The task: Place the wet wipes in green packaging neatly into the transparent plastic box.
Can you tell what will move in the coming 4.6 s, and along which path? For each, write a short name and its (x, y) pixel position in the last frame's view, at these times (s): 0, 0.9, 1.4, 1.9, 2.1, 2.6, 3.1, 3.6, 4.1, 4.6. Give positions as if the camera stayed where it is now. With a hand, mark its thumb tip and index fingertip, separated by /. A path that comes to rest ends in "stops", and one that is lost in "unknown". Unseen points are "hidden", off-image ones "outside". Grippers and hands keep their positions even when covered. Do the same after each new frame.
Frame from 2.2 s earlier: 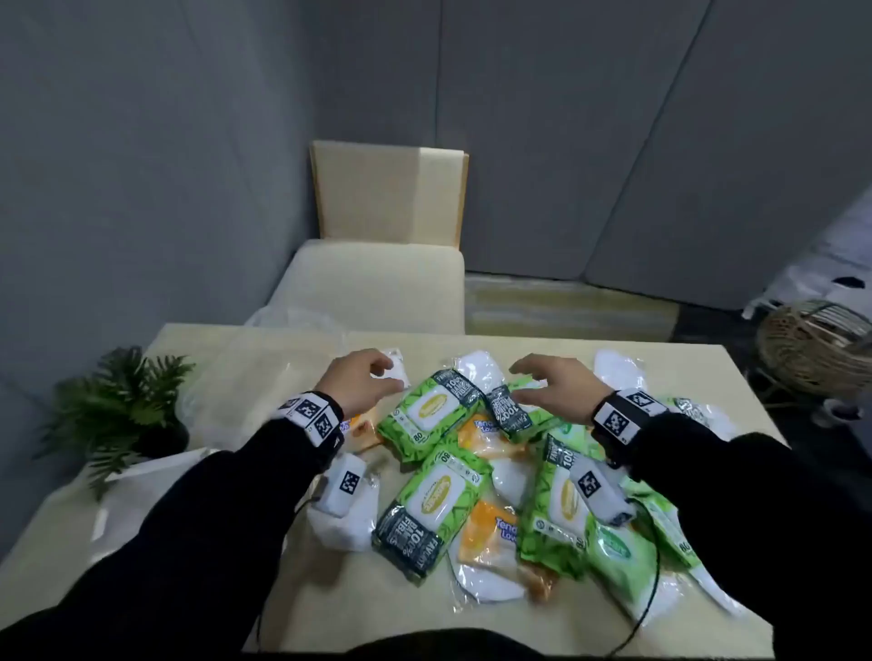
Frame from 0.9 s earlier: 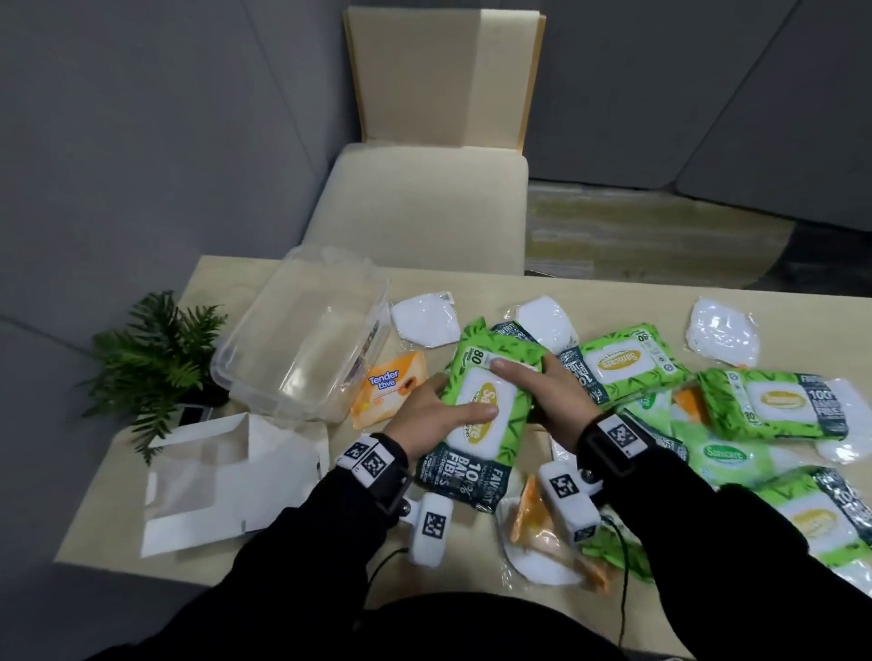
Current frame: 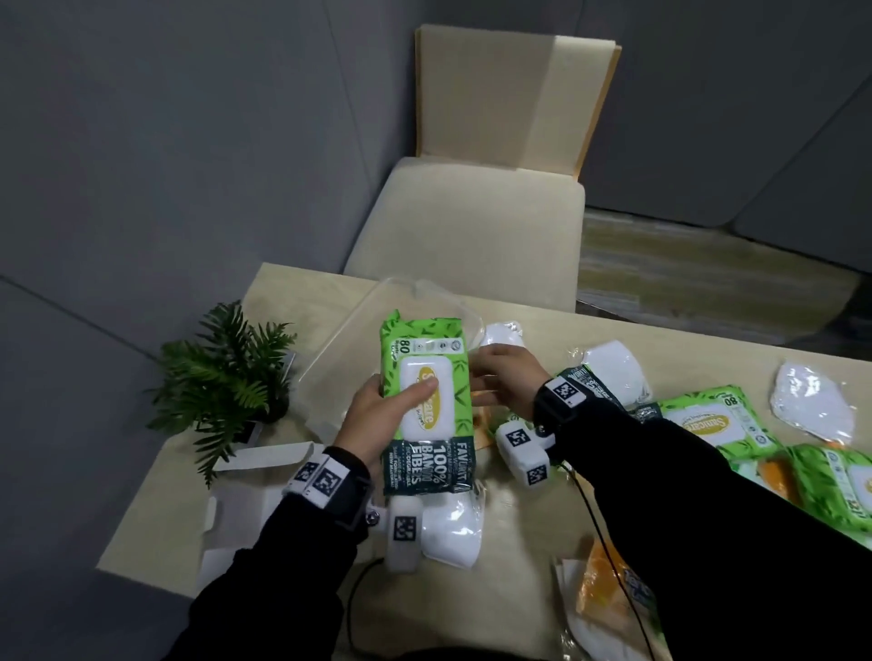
transparent plastic box: (375, 357) (457, 410) (444, 383) stops
green wet wipes pack: (426, 405) (461, 400) (468, 378) (485, 350) (485, 349) (481, 340) (477, 344) (469, 355) stops
green wet wipes pack: (586, 384) (586, 384) (586, 384) (586, 384) (586, 384) (586, 384) (559, 426) (549, 427) (554, 444) (632, 403)
left hand: (435, 385)/(423, 379) (457, 377)/(458, 385) (471, 344)/(470, 358) (481, 356)/(462, 320) (493, 360)/(464, 326) (477, 360)/(448, 311) (565, 395)/(559, 383) (467, 369)/(426, 334) (490, 367)/(435, 324) (496, 376)/(435, 311)
right hand: (464, 361)/(467, 363) (545, 371)/(573, 375) (479, 391)/(493, 383) (501, 349)/(502, 331) (504, 353)/(501, 334) (501, 341)/(507, 311) (589, 377)/(608, 362) (559, 408)/(584, 399) (565, 422)/(578, 413) (650, 378)/(639, 359)

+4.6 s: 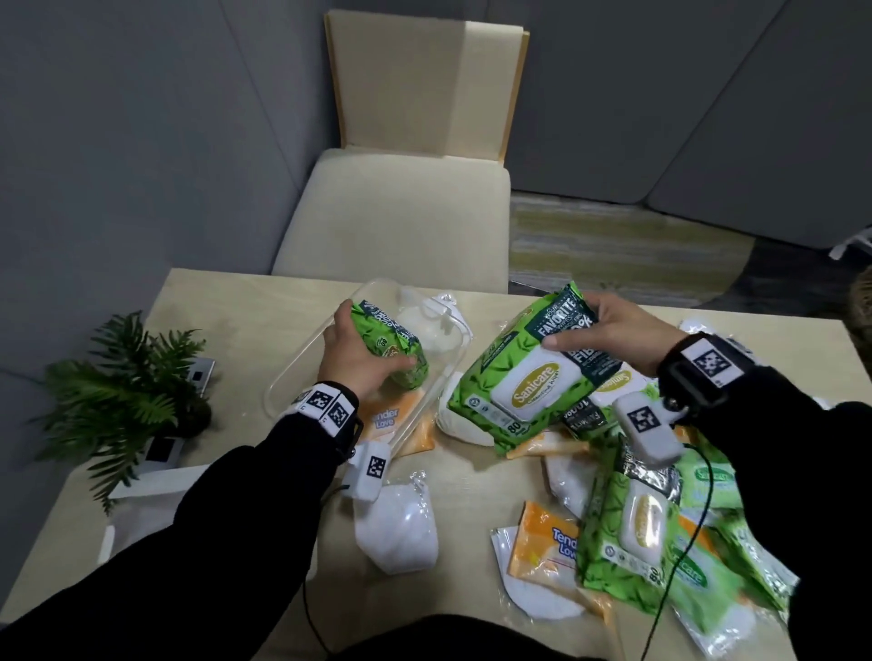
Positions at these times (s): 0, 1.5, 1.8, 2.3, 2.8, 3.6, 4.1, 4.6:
transparent plastic box: (368, 368) (368, 368) (368, 368) (368, 368) (368, 368) (368, 368) (368, 368) (368, 389)
green wet wipes pack: (390, 341) (395, 347) (401, 350) (393, 357) (356, 398) (333, 440) (322, 438) (318, 433)
green wet wipes pack: (535, 371) (485, 447) stops
green wet wipes pack: (606, 398) (606, 386) (620, 362) (494, 282) (384, 311) (348, 380) (346, 397) (346, 397)
left hand: (415, 360)/(350, 302) (401, 357)/(369, 318) (419, 370)/(385, 310) (376, 359)/(376, 314) (321, 387)/(331, 384) (328, 363)/(327, 343) (312, 377)/(313, 373) (328, 380)/(307, 381)
right hand: (547, 345)/(539, 329) (617, 376)/(649, 408) (623, 352)/(652, 332) (501, 255)/(505, 233) (397, 301)/(382, 248) (360, 378)/(349, 327) (360, 389)/(351, 379) (429, 332)/(438, 311)

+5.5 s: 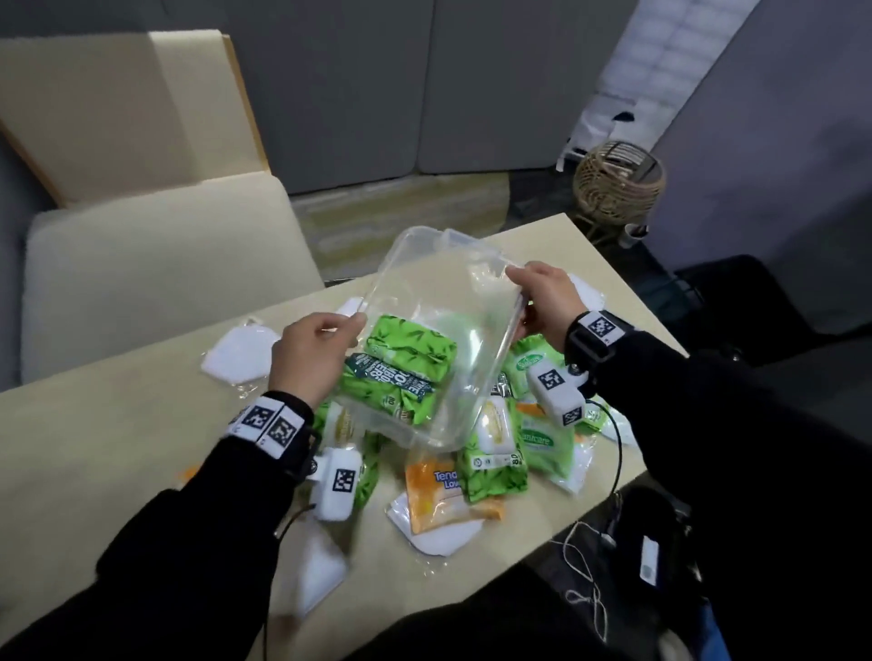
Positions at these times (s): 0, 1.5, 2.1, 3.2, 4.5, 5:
transparent plastic box: (429, 338) (299, 418) (292, 402) (371, 392) stops
green wet wipes pack: (387, 388) (387, 388) (387, 388) (322, 434) (280, 408) (280, 408)
green wet wipes pack: (410, 349) (410, 349) (410, 349) (356, 402) (321, 385) (321, 385)
green wet wipes pack: (492, 439) (492, 439) (492, 439) (495, 386) (385, 377) (413, 356)
left hand: (366, 312)/(357, 328) (212, 483)/(193, 438) (205, 465)/(191, 422) (342, 345)/(319, 323) (402, 409)/(375, 332) (475, 338)/(453, 307)
right hand: (505, 274)/(517, 290) (439, 507)/(376, 460) (426, 437)/(399, 374) (481, 376)/(469, 321) (412, 373)/(377, 333) (487, 314)/(483, 300)

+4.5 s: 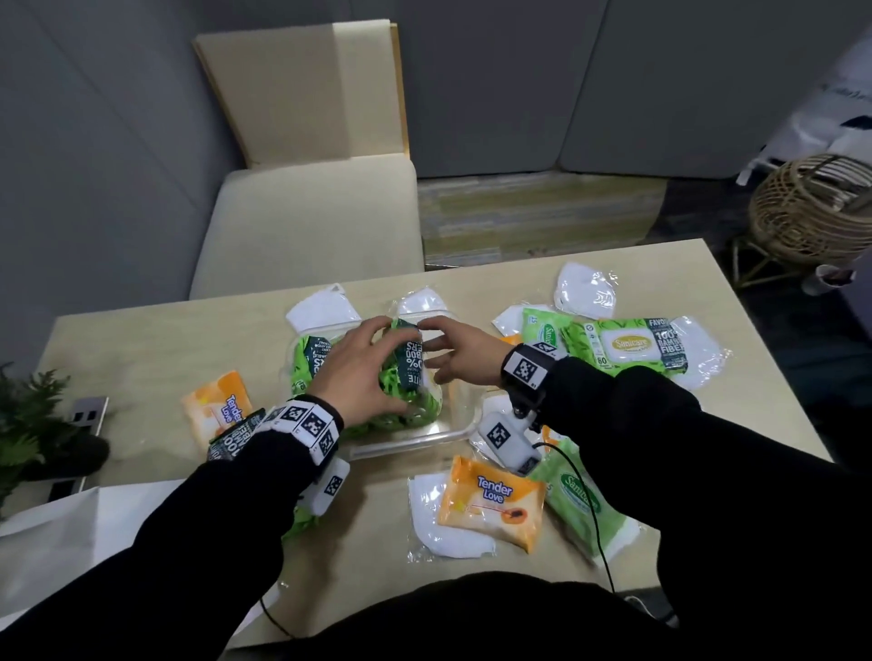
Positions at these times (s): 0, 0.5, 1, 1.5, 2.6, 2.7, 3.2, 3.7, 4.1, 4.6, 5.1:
green wet wipes pack: (343, 357) (343, 357) (343, 357) (343, 357) (343, 357) (343, 357) (343, 357) (343, 357) (343, 357) (349, 370) (355, 384)
green wet wipes pack: (406, 375) (433, 362) (433, 362) (433, 362) (433, 362) (433, 362) (433, 362) (433, 362) (433, 362) (433, 362) (398, 383)
green wet wipes pack: (625, 346) (625, 346) (620, 348) (610, 347) (403, 321) (400, 319) (443, 326) (445, 349) (442, 348) (443, 363) (439, 399)
left hand: (416, 411)/(413, 328) (502, 362)/(489, 322) (611, 356)/(577, 332) (620, 343)/(573, 353) (447, 355)/(381, 334) (443, 353)/(375, 338) (458, 377)/(419, 288) (453, 393)/(431, 308) (448, 376)/(436, 340) (427, 359)/(412, 340) (348, 359)/(331, 379)
right hand: (439, 378)/(420, 329) (539, 338)/(537, 323) (682, 349)/(705, 338) (647, 333)/(658, 342) (423, 330)/(393, 271) (419, 327)/(409, 277) (464, 332)/(441, 304) (444, 345)/(434, 313) (444, 346)/(445, 315) (439, 347)/(439, 309) (386, 387)/(380, 341)

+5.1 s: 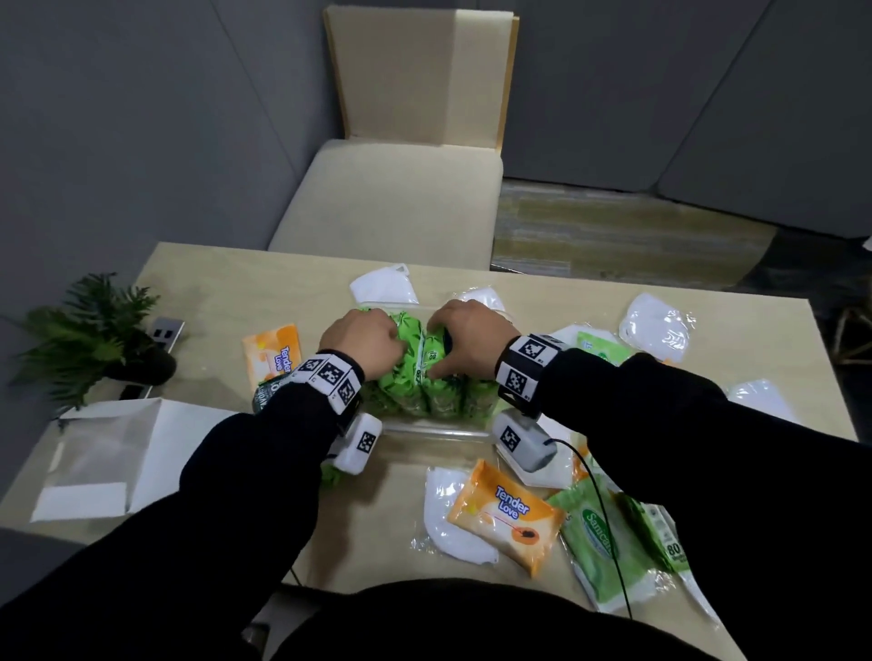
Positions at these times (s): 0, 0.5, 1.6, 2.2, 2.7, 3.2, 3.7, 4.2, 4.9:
transparent plastic box: (416, 379) (416, 379) (416, 379) (416, 379) (416, 379) (416, 379) (416, 379) (427, 374) (435, 370)
green wet wipes pack: (401, 365) (365, 264) (377, 315) (409, 349) (409, 357) (410, 363) (409, 361) (421, 347) (421, 347)
green wet wipes pack: (441, 375) (436, 375) hidden (445, 369) (444, 368) (447, 372) (446, 368) (463, 355) (463, 355)
left hand: (399, 340)/(380, 355) (337, 218)/(336, 226) (386, 325)/(365, 244) (426, 334)/(402, 292) (412, 349)/(399, 345) (424, 355)/(395, 346) (422, 363)/(396, 344) (416, 399)/(422, 404) (406, 381)/(414, 391)
right hand: (429, 376)/(433, 330) (407, 372)/(423, 290) (392, 284)/(396, 390) (449, 394)/(445, 339) (452, 384)/(446, 337) (450, 401)/(442, 327) (450, 396)/(440, 320) (441, 410)/(461, 420) (406, 413)/(427, 406)

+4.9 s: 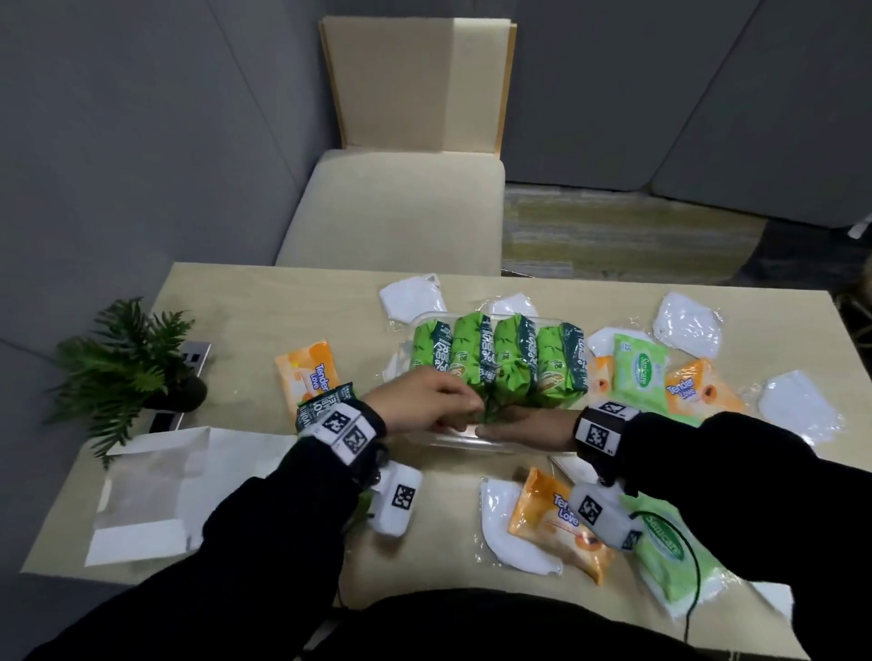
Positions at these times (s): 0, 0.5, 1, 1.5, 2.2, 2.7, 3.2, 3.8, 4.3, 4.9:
green wet wipes pack: (327, 413) (349, 454) (378, 454) (469, 486) stops
green wet wipes pack: (752, 519) (752, 519) (752, 519) (752, 519) (761, 508) (790, 496) (595, 366) (513, 412) (542, 420) (515, 426)
left hand: (475, 396)/(481, 405) (350, 434)/(339, 398) (382, 414)/(351, 425) (386, 438)/(371, 444) (721, 497)/(698, 468) (750, 499)/(720, 488) (546, 387)/(532, 340) (473, 410)/(470, 381) (497, 415)/(528, 420) (472, 424)/(467, 436)
right hand: (471, 428)/(481, 418) (434, 471)/(449, 486) (413, 471)/(419, 470) (542, 474)/(542, 469) (784, 483)/(814, 481) (829, 493)/(830, 473) (646, 401)/(655, 358) (576, 418)/(569, 385) (582, 415)/(566, 412) (573, 424)/(553, 431)

